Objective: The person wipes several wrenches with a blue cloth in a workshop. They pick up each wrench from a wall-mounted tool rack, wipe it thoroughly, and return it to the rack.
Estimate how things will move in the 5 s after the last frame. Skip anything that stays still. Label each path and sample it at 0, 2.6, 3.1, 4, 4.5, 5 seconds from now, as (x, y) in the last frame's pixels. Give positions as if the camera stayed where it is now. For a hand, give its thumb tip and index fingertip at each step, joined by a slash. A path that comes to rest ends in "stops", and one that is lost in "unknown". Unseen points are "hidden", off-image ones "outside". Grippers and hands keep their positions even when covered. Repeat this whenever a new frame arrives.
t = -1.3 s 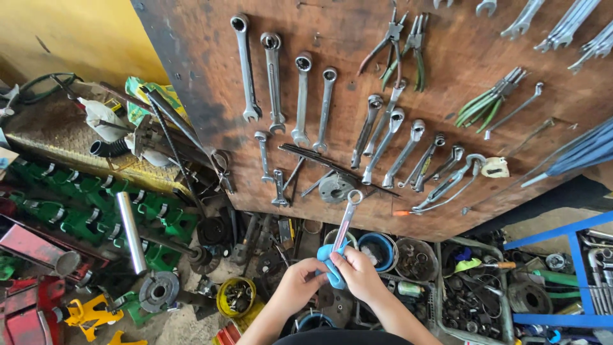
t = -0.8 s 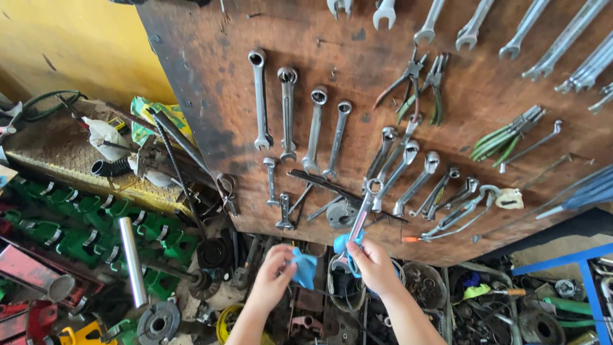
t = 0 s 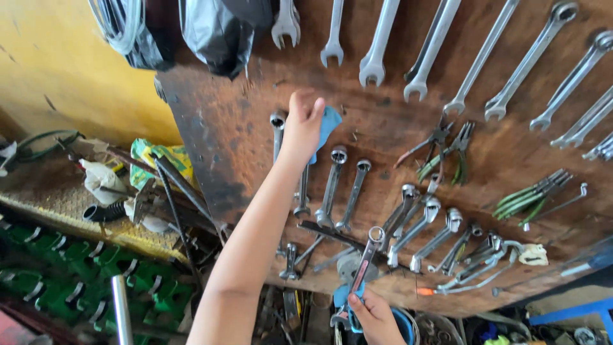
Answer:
silver combination wrench: (359, 274) (331, 34) (331, 34) hidden hidden hidden
longer silver combination wrench: (335, 27) (285, 308) (336, 296) (454, 316) (464, 309) (433, 329)
blue cloth: (327, 127) outside outside (355, 341) (374, 317) (380, 315)
stained blue cloth: (347, 301) (366, 174) (400, 294) (496, 322) (504, 323) (469, 339)
left hand: (322, 102)/(312, 93) outside (305, 335)/(310, 332) (364, 330)/(359, 310) (365, 297)/(364, 289) (374, 294)/(368, 290)
right hand: (351, 298)/(342, 297) (399, 156)/(373, 145) (424, 281)/(398, 264) (519, 311)/(508, 303) (546, 311)/(536, 312) (501, 322)/(491, 322)

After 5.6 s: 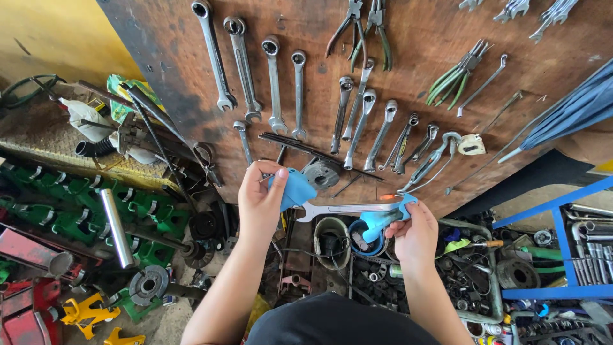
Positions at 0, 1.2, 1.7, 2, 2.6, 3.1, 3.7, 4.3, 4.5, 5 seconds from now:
longer silver combination wrench: (354, 209) (354, 207) (353, 208) (354, 208) (352, 212) (351, 216) (341, 224) (347, 219) (344, 222) (336, 229)
blue cloth: (296, 189) (294, 189) (290, 200) (288, 201) (294, 204) (286, 208) (287, 212) (302, 218) (301, 232) (293, 231)
stained blue cloth: (385, 218) (387, 223) (384, 223) (389, 222) (384, 226) (385, 229) (374, 234) (370, 233) (374, 233) (374, 256)
left hand: (284, 172)/(281, 173) (296, 206)/(284, 166) (291, 207)/(294, 192) (290, 204)/(287, 195) (293, 211)/(290, 199) (290, 204)/(285, 200) (289, 192)/(285, 186) (304, 233)/(302, 216) (293, 216)/(287, 208) (285, 215)/(285, 211)
right hand: (412, 203)/(402, 205) (416, 209)/(407, 208) (413, 211)/(404, 207) (416, 210)/(408, 210) (412, 211)/(404, 212) (410, 214)/(401, 215) (396, 220)/(389, 223) (395, 222)/(386, 222) (398, 224)/(390, 222) (378, 245)/(374, 246)

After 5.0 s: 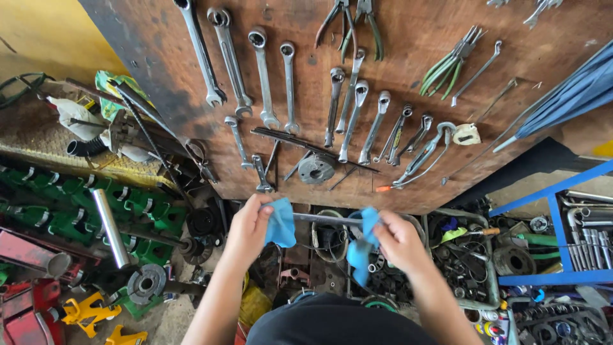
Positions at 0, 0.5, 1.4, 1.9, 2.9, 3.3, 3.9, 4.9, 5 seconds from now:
longer silver combination wrench: (324, 219) (311, 242) (269, 255) (299, 244) (320, 227) (287, 245) (301, 236) (268, 252) (253, 262)
blue cloth: (281, 222) (270, 244) (238, 241) (269, 267) (287, 248) (256, 235) (268, 248) (235, 250) (224, 245)
stained blue cloth: (363, 244) (350, 258) (299, 284) (335, 237) (357, 223) (325, 267) (340, 231) (302, 255) (284, 283)
left hand: (272, 207)/(271, 203) (260, 221)/(263, 225) (225, 220)/(231, 226) (254, 249)/(261, 257) (275, 233)/(279, 236) (244, 214)/(247, 221) (264, 237)/(264, 240) (227, 236)/(224, 244) (219, 231)/(218, 240)
right hand: (366, 233)/(363, 234) (351, 253)/(347, 253) (303, 280)/(300, 281) (344, 226)/(342, 230) (365, 216)/(363, 218) (326, 269)/(327, 270) (345, 227)/(342, 228) (303, 256)/(304, 259) (284, 280)/(285, 283)

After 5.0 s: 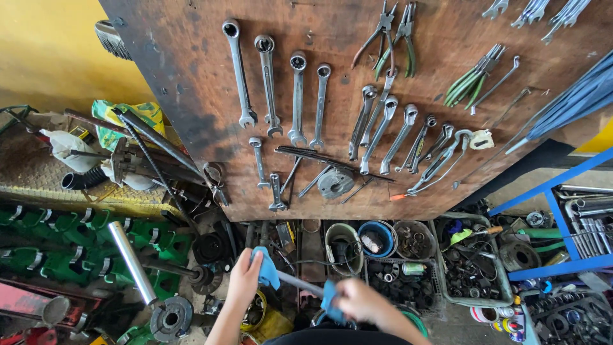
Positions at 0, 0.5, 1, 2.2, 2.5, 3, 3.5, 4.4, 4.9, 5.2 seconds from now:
longer silver combination wrench: (298, 283) (333, 268) (306, 274) (361, 240) (368, 238) (355, 255) (354, 251) (365, 243) (380, 252) (371, 252)
blue cloth: (266, 268) (301, 285) (277, 255) (329, 261) (333, 261) (315, 253) (314, 253) (325, 237) (346, 276) (335, 246)
stained blue cloth: (331, 302) (362, 259) (333, 305) (394, 223) (403, 237) (398, 275) (393, 264) (411, 264) (418, 250) (418, 274)
left hand: (260, 253)/(259, 263) (294, 278)/(288, 285) (269, 236)/(269, 244) (319, 252)/(323, 259) (324, 248)/(328, 257) (307, 242)/(310, 244) (305, 240)/(308, 248) (320, 224)/(320, 226) (333, 260)/(339, 268) (328, 235)/(327, 234)
right hand: (332, 298)/(332, 301) (368, 254)/(367, 259) (335, 299)/(337, 301) (402, 217)/(399, 219) (417, 224)/(408, 225) (398, 244)/(396, 261) (404, 245)/(395, 256) (407, 240)/(403, 250) (429, 233)/(421, 240) (418, 249)/(408, 252)

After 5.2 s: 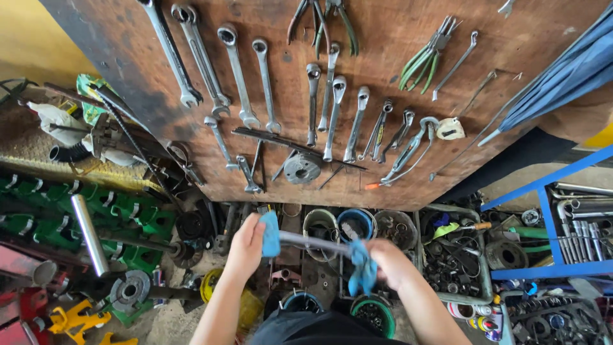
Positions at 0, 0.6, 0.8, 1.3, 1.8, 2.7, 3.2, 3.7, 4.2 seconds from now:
longer silver combination wrench: (312, 242) (326, 258) (335, 242) (329, 261) (349, 252) (327, 249) (319, 243) (284, 215) (309, 239)
blue cloth: (270, 235) (283, 251) (294, 248) (290, 250) (312, 272) (287, 237) (282, 259) (245, 242) (252, 257)
stained blue cloth: (361, 268) (375, 285) (378, 245) (378, 289) (389, 253) (371, 272) (358, 242) (332, 226) (280, 250)
left hand: (264, 223)/(265, 222) (278, 239)/(280, 239) (286, 239)/(288, 244) (285, 239)/(287, 239) (304, 256)/(304, 266) (282, 226)/(281, 229) (276, 243)/(278, 247) (232, 230)/(242, 234) (245, 246)/(252, 248)
right hand: (365, 244)/(355, 245) (375, 260)/(369, 267) (390, 232)/(376, 233) (374, 265)/(368, 270) (399, 237)/(389, 243) (370, 250)/(370, 262) (368, 234)/(360, 234) (346, 217)/(338, 220) (285, 244)/(280, 258)

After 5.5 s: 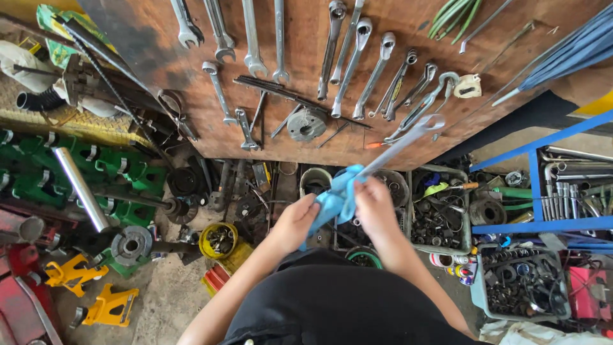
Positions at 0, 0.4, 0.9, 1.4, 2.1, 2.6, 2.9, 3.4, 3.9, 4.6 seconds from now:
longer silver combination wrench: (391, 153) (355, 165) (333, 188) (317, 189) (283, 193) (273, 192) (266, 200) (236, 195) (240, 172) (277, 140)
blue cloth: (324, 210) (316, 177) (330, 171) (321, 177) (276, 175) (258, 173) (257, 182) (229, 174) (224, 141) outside
stained blue cloth: (348, 190) (360, 212) (352, 234) (336, 231) (320, 218) (329, 213) (310, 229) (291, 204) (265, 211) (271, 184)
left hand: (319, 206)/(320, 207) (306, 184)/(311, 178) (317, 184)/(329, 179) (315, 182)/(319, 176) (266, 178)/(269, 173) (249, 180)/(253, 172) (247, 188)/(249, 180) (217, 182)/(221, 173) (213, 144)/(218, 137) outside
right hand: (354, 182)/(343, 185) (358, 206)/(359, 212) (343, 226)/(352, 228) (334, 235)/(338, 234) (320, 227)/(331, 224) (326, 215)/(325, 215) (309, 231)/(312, 230) (297, 210)/(288, 203) (261, 210)/(261, 214) (274, 184)/(268, 185)

